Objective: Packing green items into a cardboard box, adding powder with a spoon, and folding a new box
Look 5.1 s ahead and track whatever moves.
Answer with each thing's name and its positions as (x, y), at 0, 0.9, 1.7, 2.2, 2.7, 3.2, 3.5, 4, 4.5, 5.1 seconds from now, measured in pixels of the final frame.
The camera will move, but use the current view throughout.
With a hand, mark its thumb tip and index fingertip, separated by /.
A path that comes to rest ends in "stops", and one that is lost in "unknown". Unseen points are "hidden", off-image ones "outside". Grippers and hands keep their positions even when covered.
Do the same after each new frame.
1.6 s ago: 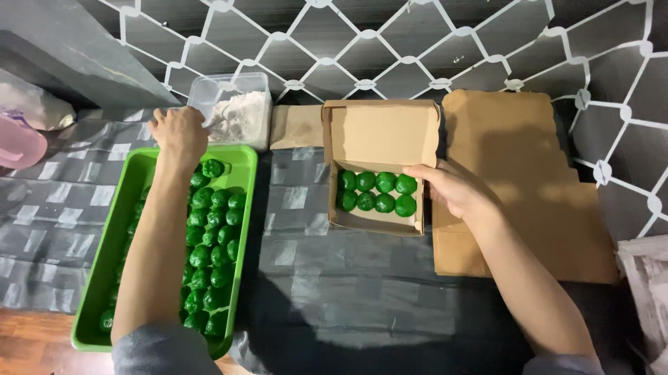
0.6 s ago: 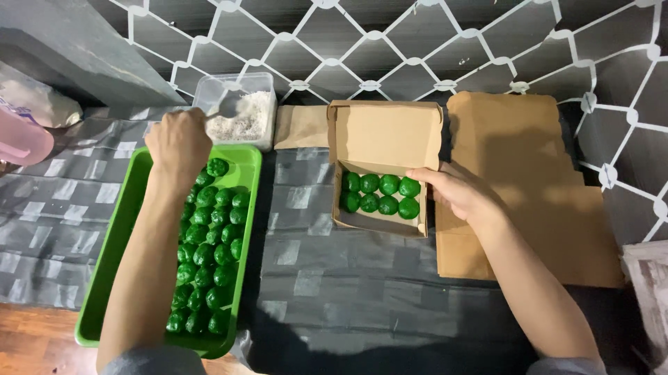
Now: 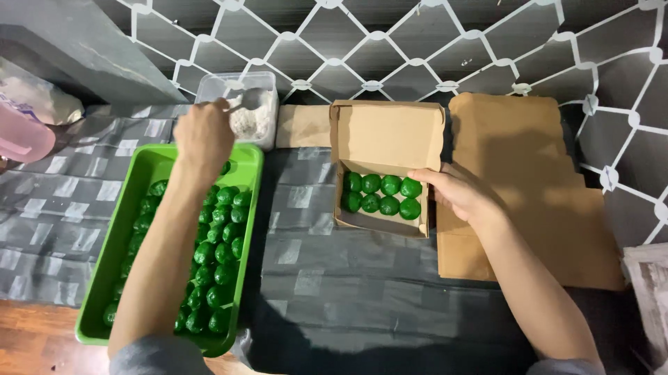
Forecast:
metal spoon: (236, 104) (226, 126) (216, 122) (213, 129) (214, 130) (205, 130) stops
left hand: (219, 125)/(229, 116) (208, 143)/(213, 142) (202, 134)/(206, 135) (219, 131)/(213, 133) (219, 133)/(199, 145) (194, 134)/(193, 156) (196, 139)/(195, 160) (195, 140)/(193, 162) stops

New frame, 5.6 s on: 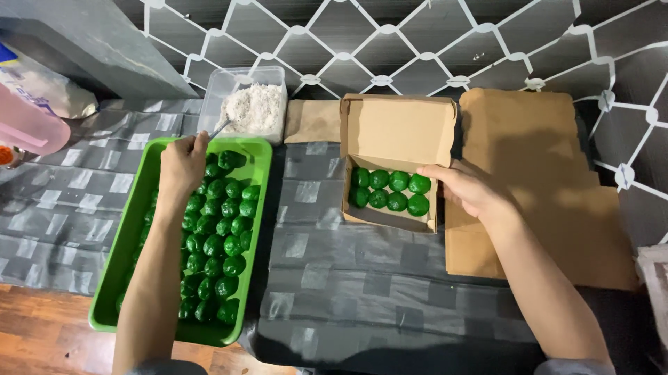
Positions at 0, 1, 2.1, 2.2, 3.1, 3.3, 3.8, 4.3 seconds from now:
metal spoon: (217, 128) (286, 162) (358, 212) (361, 215) (387, 216) (386, 216) (374, 218) (362, 216)
left hand: (206, 138)/(206, 159) (263, 166)/(246, 197) (342, 209)/(324, 217) (346, 213)/(329, 219) (369, 211)/(353, 222) (367, 211)/(351, 223) (354, 213)/(337, 225) (340, 213)/(325, 224)
right hand: (414, 168)/(415, 159) (423, 164)/(421, 166) (412, 155)/(420, 167) (415, 158)/(420, 165) (417, 165)/(417, 154) (420, 165)/(419, 155) stops

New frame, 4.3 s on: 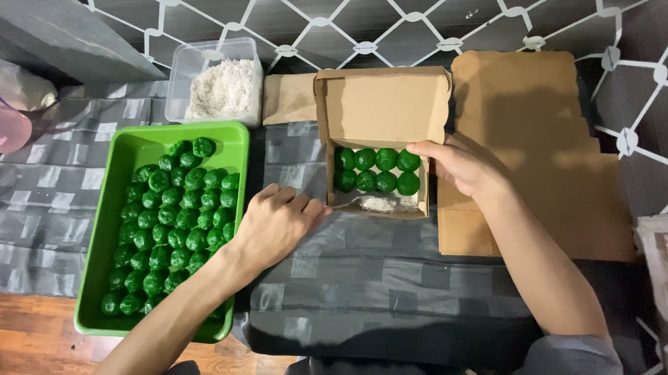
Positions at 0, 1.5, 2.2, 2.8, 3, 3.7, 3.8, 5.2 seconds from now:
metal spoon: (345, 204) (351, 200) (327, 190) (337, 206) (330, 202) (146, 95) (158, 100) (181, 113)
left hand: (322, 202)/(306, 216) (334, 197)/(318, 208) (303, 190)/(286, 208) (315, 208)/(302, 222) (307, 202)/(290, 218) (119, 106)/(122, 133) (139, 100)/(137, 126) (163, 120)/(166, 144)

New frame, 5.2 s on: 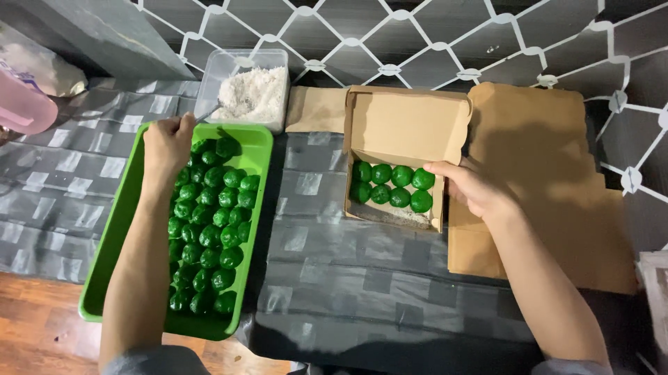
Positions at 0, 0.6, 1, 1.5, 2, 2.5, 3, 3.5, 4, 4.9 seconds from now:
metal spoon: (208, 114) (211, 117) (212, 116) (238, 135) (290, 171) (323, 193) (329, 199) (335, 205) (351, 204) (359, 209)
left hand: (191, 118)/(190, 141) (193, 123)/(193, 148) (194, 124)/(190, 153) (214, 137)/(210, 172) (265, 171)/(248, 200) (300, 190)/(281, 213) (311, 195)/(286, 213) (315, 203)/(301, 215) (338, 205)/(319, 220) (330, 201)/(326, 224)

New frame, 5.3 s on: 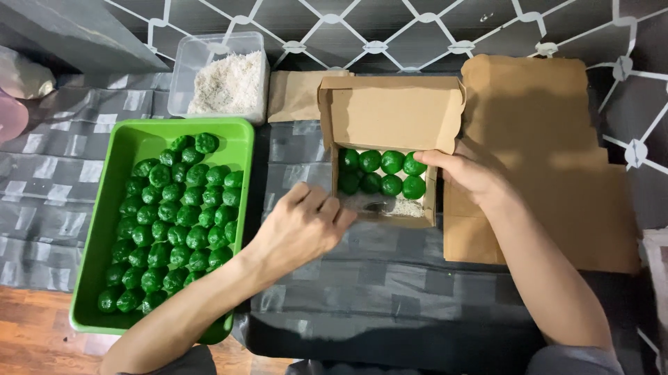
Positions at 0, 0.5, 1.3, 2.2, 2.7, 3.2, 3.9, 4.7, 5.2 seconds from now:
metal spoon: (360, 209) (341, 201) (364, 207) (350, 198) (241, 121) (193, 107) stops
small brown cardboard box with lid: (389, 153) (391, 153) (389, 153) (389, 151) (389, 152) (387, 150) (391, 151) (391, 173) (387, 176)
left hand: (336, 205)/(331, 220) (313, 204)/(302, 224) (336, 204)/(332, 222) (335, 195)/(314, 209) (206, 128)/(208, 162) (187, 99)/(167, 129) (338, 126)/(336, 124) (330, 152)/(333, 144) (324, 206)/(341, 158)
right hand: (416, 154)/(423, 128) (413, 151)/(420, 127) (414, 156)/(419, 130) (416, 153)/(415, 133) (412, 152)/(416, 133) (415, 154)/(408, 135) (437, 135)/(438, 112) (443, 166)/(439, 137) (444, 210)/(443, 153)

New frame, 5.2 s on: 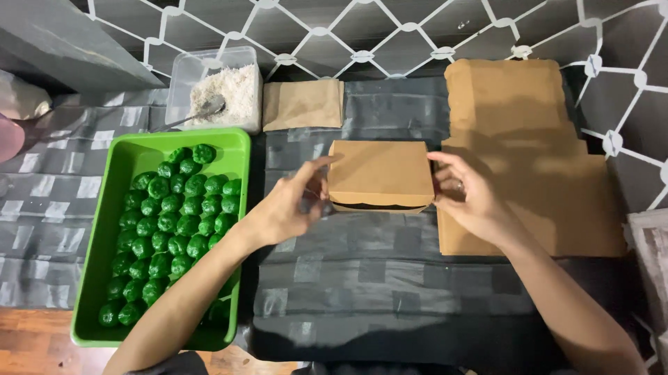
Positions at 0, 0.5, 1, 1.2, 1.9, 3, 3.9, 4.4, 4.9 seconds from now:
small brown cardboard box with lid: (380, 176) (380, 177) (379, 177) (378, 176) (378, 176) (382, 177) (378, 178) (386, 130) (274, 111)
left hand: (322, 208)/(335, 161) (331, 212)/(340, 176) (330, 209)/(340, 180) (333, 208)/(341, 178) (331, 207)/(338, 182) (381, 189)/(379, 147) (341, 165)/(332, 145) (302, 132)/(334, 127) (245, 126)/(255, 120)
right hand: (436, 206)/(431, 152) (428, 215)/(419, 180) (424, 208)/(414, 183) (422, 209)/(416, 183) (417, 212)/(411, 195) (372, 178)/(369, 141) (421, 171)/(440, 135) (439, 128)/(459, 99) (383, 146)/(389, 100)

